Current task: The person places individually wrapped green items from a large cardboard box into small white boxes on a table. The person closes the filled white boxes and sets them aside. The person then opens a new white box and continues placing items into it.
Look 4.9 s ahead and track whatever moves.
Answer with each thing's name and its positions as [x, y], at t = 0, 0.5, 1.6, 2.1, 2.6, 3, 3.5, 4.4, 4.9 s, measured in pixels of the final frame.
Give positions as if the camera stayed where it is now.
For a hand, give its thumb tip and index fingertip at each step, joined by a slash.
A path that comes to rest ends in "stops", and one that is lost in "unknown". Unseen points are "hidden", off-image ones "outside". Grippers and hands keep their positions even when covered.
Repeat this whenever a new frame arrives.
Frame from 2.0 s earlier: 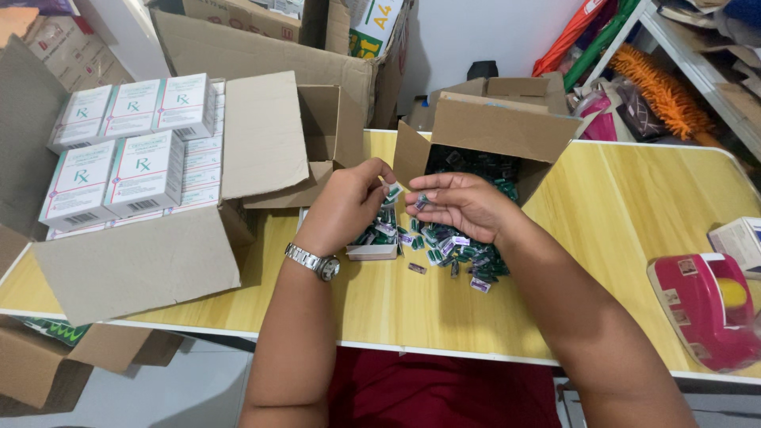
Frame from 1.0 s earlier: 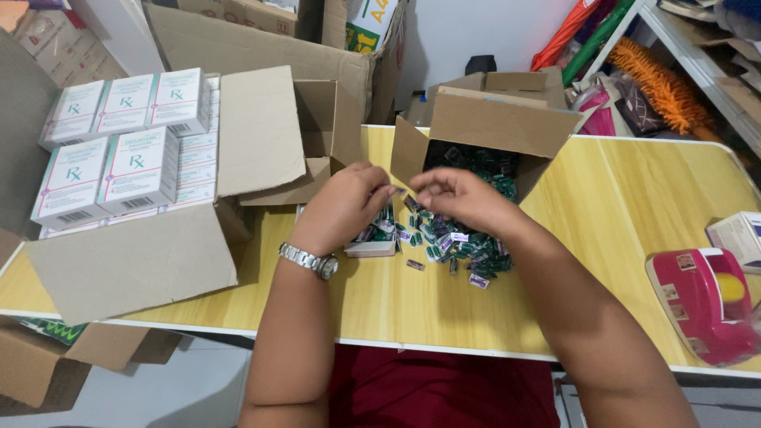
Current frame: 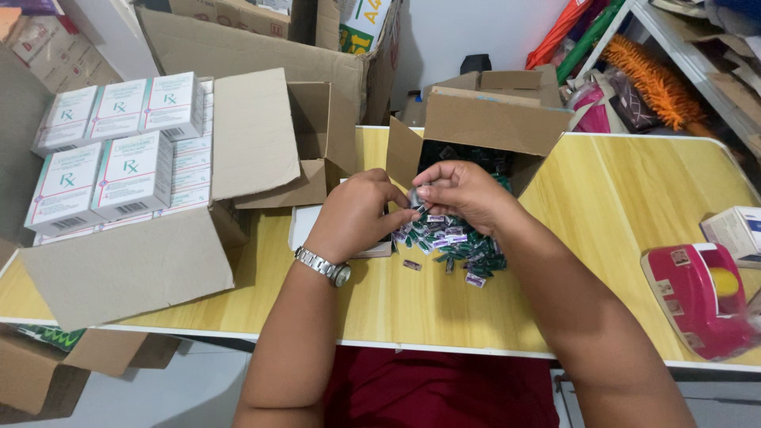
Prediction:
green wrapped capsule: [416, 199] [409, 193] [398, 197] hidden hidden hidden hidden hidden hidden
left hand: [413, 219]/[400, 211] [412, 209]/[395, 204] [385, 172]/[377, 173] [381, 165]/[371, 167] [388, 173]/[381, 173] [408, 195]/[399, 178] [368, 210]/[363, 202] [370, 186]/[357, 178] [366, 172]/[353, 170]
right hand: [425, 190]/[419, 184] [421, 187]/[407, 180] [403, 190]/[397, 185] [404, 214]/[399, 204] [423, 216]/[424, 208] [407, 190]/[416, 183] [436, 234]/[419, 203] [446, 187]/[446, 181] [374, 219]/[367, 210]

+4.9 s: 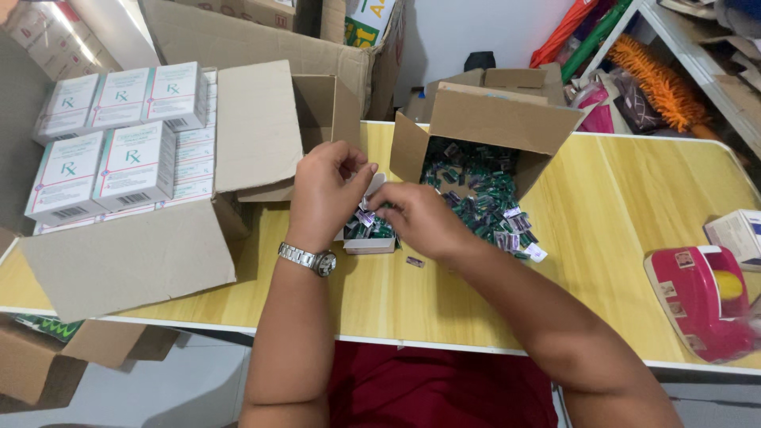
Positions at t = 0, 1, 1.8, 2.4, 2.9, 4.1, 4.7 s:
small white box with blue stripe: [370, 229] [362, 241] [385, 264] [402, 257] [397, 252] [389, 243] [386, 238]
left hand: [373, 167]/[360, 165] [379, 277]/[332, 236] [382, 298]/[356, 233] [402, 292]/[365, 216] [398, 288]/[362, 219] [388, 268]/[356, 231] [385, 266]/[354, 232]
right hand: [379, 215]/[373, 206] [382, 229]/[379, 203] [423, 235]/[420, 226] [434, 201]/[424, 202] [426, 204]/[419, 204] [407, 245]/[383, 222] [398, 250]/[388, 239]

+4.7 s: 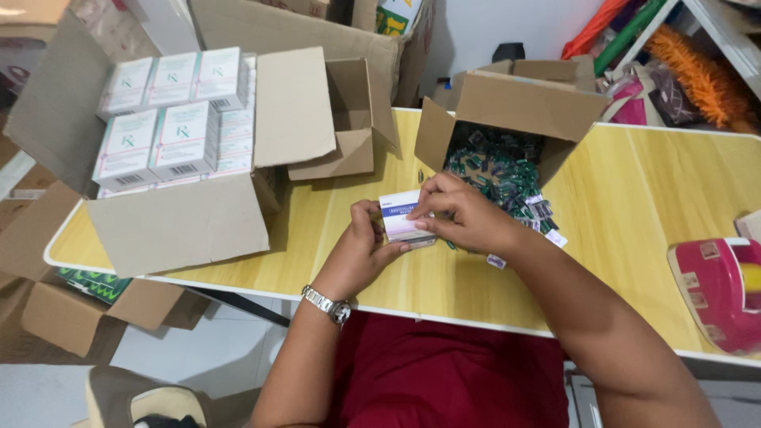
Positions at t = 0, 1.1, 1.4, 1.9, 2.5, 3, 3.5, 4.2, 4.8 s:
small white box with blue stripe: [407, 219] [401, 211] [404, 225] [504, 266] [662, 236] [648, 219] stops
strip of clear tape: hidden hidden hidden outside outside outside outside outside [736, 343]
left hand: [405, 245]/[376, 211] [402, 244]/[404, 205] [413, 257]/[417, 215] [508, 304]/[520, 261] [671, 280]/[706, 226] outside outside outside [718, 219]/[735, 208]
right hand: [419, 229]/[409, 218] [411, 241]/[409, 221] [418, 254]/[416, 235] outside outside outside outside outside [737, 349]/[760, 343]

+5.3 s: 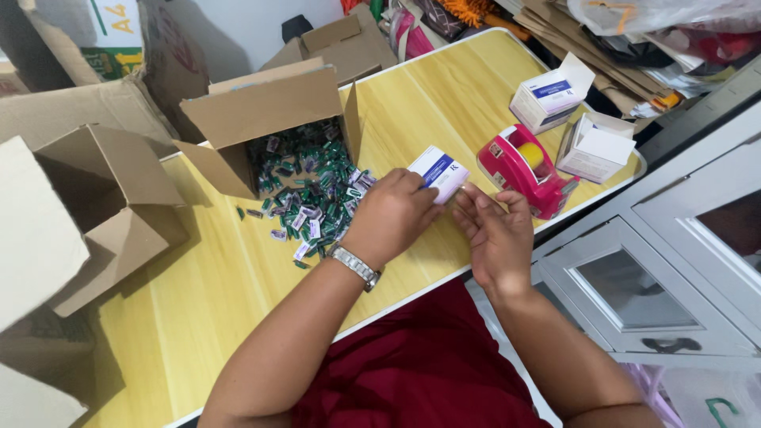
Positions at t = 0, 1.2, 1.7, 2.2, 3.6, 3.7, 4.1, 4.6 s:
small white box with blue stripe: [438, 176] [434, 183] [434, 181] [436, 180] [489, 110] stops
small white box with blue stripe: [597, 149] [597, 149] [597, 149] [597, 149] [597, 149] [597, 160] [587, 123] [280, 213]
strip of clear tape: [460, 191] [449, 205] [448, 206] [447, 207] hidden hidden hidden hidden
left hand: [439, 213]/[434, 198] [441, 220]/[448, 195] [439, 218]/[446, 194] [440, 215]/[446, 189] [428, 204]/[419, 174] [430, 205]/[422, 176] [409, 200]/[406, 178] [294, 251]/[244, 184]
right hand: [483, 201]/[497, 197] [497, 206]/[480, 199] [489, 208]/[470, 200] [452, 251]/[449, 208] [601, 151]/[604, 116] [600, 172]/[602, 132] [619, 116]/[615, 114] [329, 230]/[344, 245]

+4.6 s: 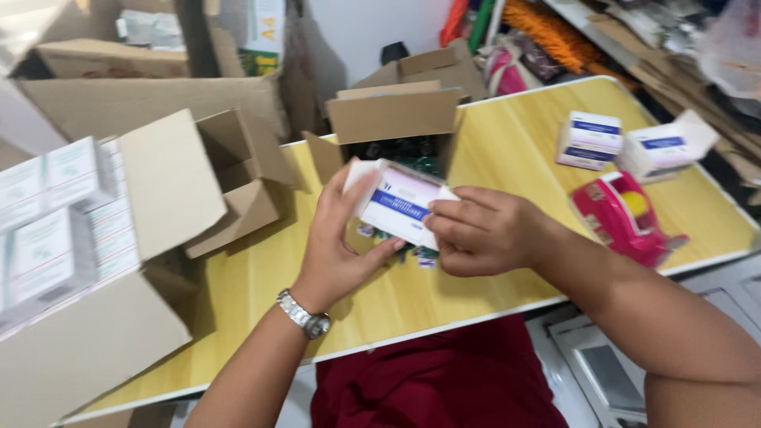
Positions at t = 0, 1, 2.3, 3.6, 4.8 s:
small white box with blue stripe: [402, 204] [318, 200] [320, 221] [300, 261] [300, 269]
left hand: [399, 242]/[373, 174] [329, 244]/[295, 177] [286, 229]/[291, 226] [281, 268]/[310, 242] [300, 294]/[295, 274]
right hand: [439, 228]/[453, 245] [335, 244]/[321, 227] [325, 262]/[330, 210] [361, 237]/[356, 242] [356, 248]/[360, 236]

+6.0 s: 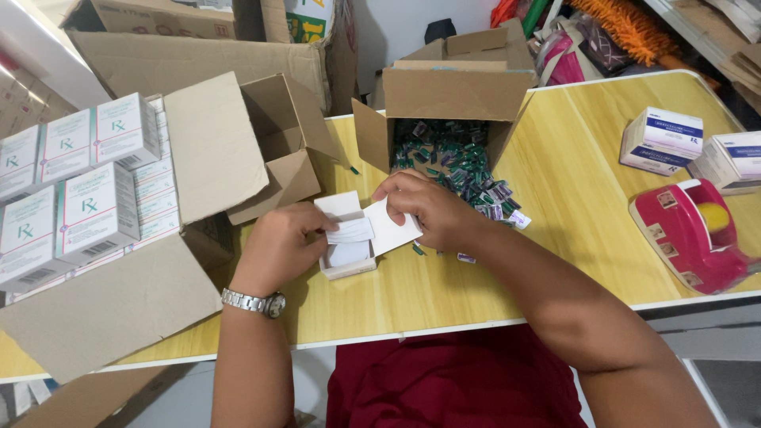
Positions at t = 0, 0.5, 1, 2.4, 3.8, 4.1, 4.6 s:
small white box with blue stripe: [348, 241] [345, 244] [333, 238] [367, 246] [346, 238] stops
handful of green wrapped capsules: hidden hidden hidden [440, 160] [439, 165] [431, 179] [432, 175]
left hand: [326, 240]/[332, 228] [334, 253]/[336, 237] [327, 233]/[332, 216] [347, 234]/[345, 218] [411, 151]/[431, 152] [425, 166]/[440, 160] [414, 159]/[435, 156]
right hand: [396, 233]/[408, 221] [402, 230]/[404, 225] [418, 229]/[383, 224] [432, 169]/[427, 156] [439, 154]/[428, 148] [438, 167]/[418, 158] [447, 183]/[432, 158]

